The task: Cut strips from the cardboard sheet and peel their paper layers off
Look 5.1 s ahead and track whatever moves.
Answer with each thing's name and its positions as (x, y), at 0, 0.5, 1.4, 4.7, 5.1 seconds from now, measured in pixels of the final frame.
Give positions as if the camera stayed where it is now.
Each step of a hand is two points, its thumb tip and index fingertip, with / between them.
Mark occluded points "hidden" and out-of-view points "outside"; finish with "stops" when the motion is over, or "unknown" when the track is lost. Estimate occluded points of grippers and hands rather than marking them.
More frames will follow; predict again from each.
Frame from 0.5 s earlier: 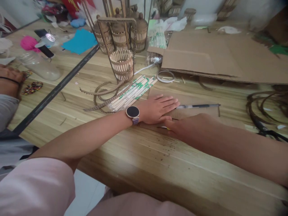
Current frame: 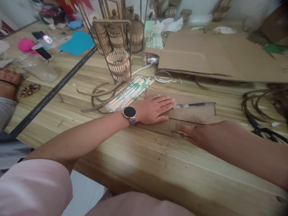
yellow and black utility knife: (178, 131) (193, 135) (163, 129) (157, 127) (156, 127)
left hand: (167, 118)/(175, 103) (176, 119)/(180, 104) (174, 115)/(179, 104) (172, 117)/(179, 105) (169, 114)/(179, 105)

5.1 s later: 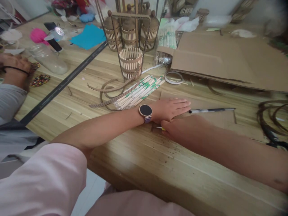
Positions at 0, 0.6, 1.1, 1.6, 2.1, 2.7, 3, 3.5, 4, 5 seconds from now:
yellow and black utility knife: (163, 129) (175, 133) (165, 130) (164, 130) (194, 125) (240, 118) stops
small cardboard sheet: (198, 115) (198, 115) (198, 115) (198, 115) (198, 115) (198, 115) (196, 129) (197, 129) (196, 129) (187, 141)
left hand: (177, 117)/(188, 109) (182, 122)/(189, 108) (180, 120)/(189, 109) (179, 119)/(189, 109) (181, 122)/(189, 108) (160, 118)/(156, 118) (155, 131)/(158, 124) (161, 127)/(162, 119) (158, 127)/(160, 113) (137, 136)/(145, 132)
right hand: (168, 128)/(172, 133) (181, 132)/(181, 134) (169, 130)/(174, 133) (183, 131)/(176, 136) unknown

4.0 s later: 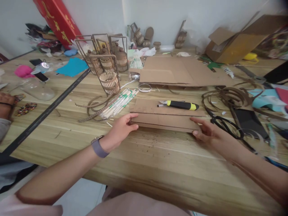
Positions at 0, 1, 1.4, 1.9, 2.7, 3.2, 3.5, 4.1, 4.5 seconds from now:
yellow and black utility knife: (180, 105) (180, 105) (175, 105) (193, 141) (239, 165) (231, 160) (226, 160) (217, 153) (215, 153)
small cardboard sheet: (164, 120) (158, 130) (157, 129) (156, 129) (162, 129) (162, 129) (162, 129) (165, 128) (165, 127)
left hand: (138, 126)/(139, 115) (124, 138)/(130, 134) (126, 139)/(131, 134) (128, 140)/(131, 134) (133, 138)/(135, 130) (147, 146)/(144, 132) (153, 146)/(155, 134) (156, 138)/(163, 132) (156, 134)/(162, 130)
right hand: (192, 129)/(187, 119) (185, 133)/(183, 128) (180, 110)/(179, 104) (196, 147)/(187, 148) (240, 171)/(236, 159) (228, 165)/(218, 151) (226, 166)/(214, 153) (218, 161)/(208, 143) (216, 162)/(208, 146)

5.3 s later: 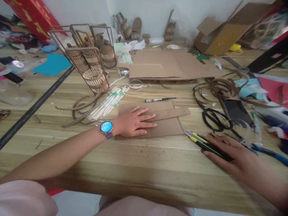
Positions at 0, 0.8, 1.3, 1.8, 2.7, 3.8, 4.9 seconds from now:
yellow and black utility knife: (209, 147) (209, 147) (206, 149) (198, 150) (196, 154) (185, 158) (178, 152)
right hand: (206, 150)/(200, 138) (205, 151)/(201, 141) (203, 152)/(199, 143) (195, 156)/(192, 145) (191, 159)/(189, 146) (181, 164)/(179, 148) (172, 156)/(170, 143)

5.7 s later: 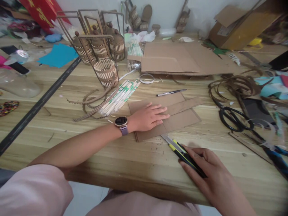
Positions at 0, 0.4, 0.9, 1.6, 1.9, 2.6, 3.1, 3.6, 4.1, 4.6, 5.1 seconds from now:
yellow and black utility knife: (184, 157) (172, 158) (163, 156) (163, 149) (170, 154) stops
small cardboard sheet: (168, 121) (168, 121) (168, 121) (168, 121) (168, 121) (169, 116) (164, 114) (162, 114) stops
wide cardboard strip: (173, 109) (173, 109) (173, 109) (173, 109) (173, 109) (171, 106) (167, 107) stops
thin cardboard strip: hidden hidden hidden hidden hidden (170, 127) (199, 135) (185, 120) (164, 97) (168, 105) (160, 103)
left hand: (162, 122)/(168, 116) (162, 121)/(169, 116) (162, 121)/(169, 116) (162, 124)/(169, 116) (162, 134)/(167, 116) (147, 134)/(151, 115) (144, 129)/(147, 117) (185, 136)/(181, 133) (179, 126)/(167, 131) (173, 132)/(166, 132) (174, 136)/(164, 133)
right hand: (183, 158)/(178, 144) (173, 164)/(167, 146) (167, 159)/(160, 147) (170, 152)/(159, 141) (183, 156)/(173, 135) (196, 125)/(197, 114) (232, 141)/(224, 139) unknown

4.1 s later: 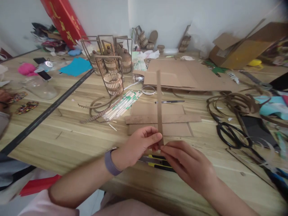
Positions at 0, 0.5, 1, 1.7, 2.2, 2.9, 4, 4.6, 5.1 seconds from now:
thin cardboard strip: (159, 108) (164, 115) (157, 113) (150, 116) (150, 105) (152, 103) (168, 115) (165, 112) (162, 112)
left hand: (169, 134)/(161, 139) (165, 140)/(161, 141) (166, 144)/(159, 141) (168, 145)/(157, 143) (165, 146)/(156, 143) (163, 149)/(156, 145) (162, 148)/(160, 153) (158, 152)/(156, 157) (159, 150)/(157, 154)
right hand: (166, 152)/(158, 151) (160, 147)/(162, 147) (164, 147)/(162, 150) (166, 148)/(162, 151) (163, 149)/(158, 153) (161, 149)/(160, 156) (166, 146)/(167, 154) (163, 149)/(164, 156) (164, 149)/(162, 148)

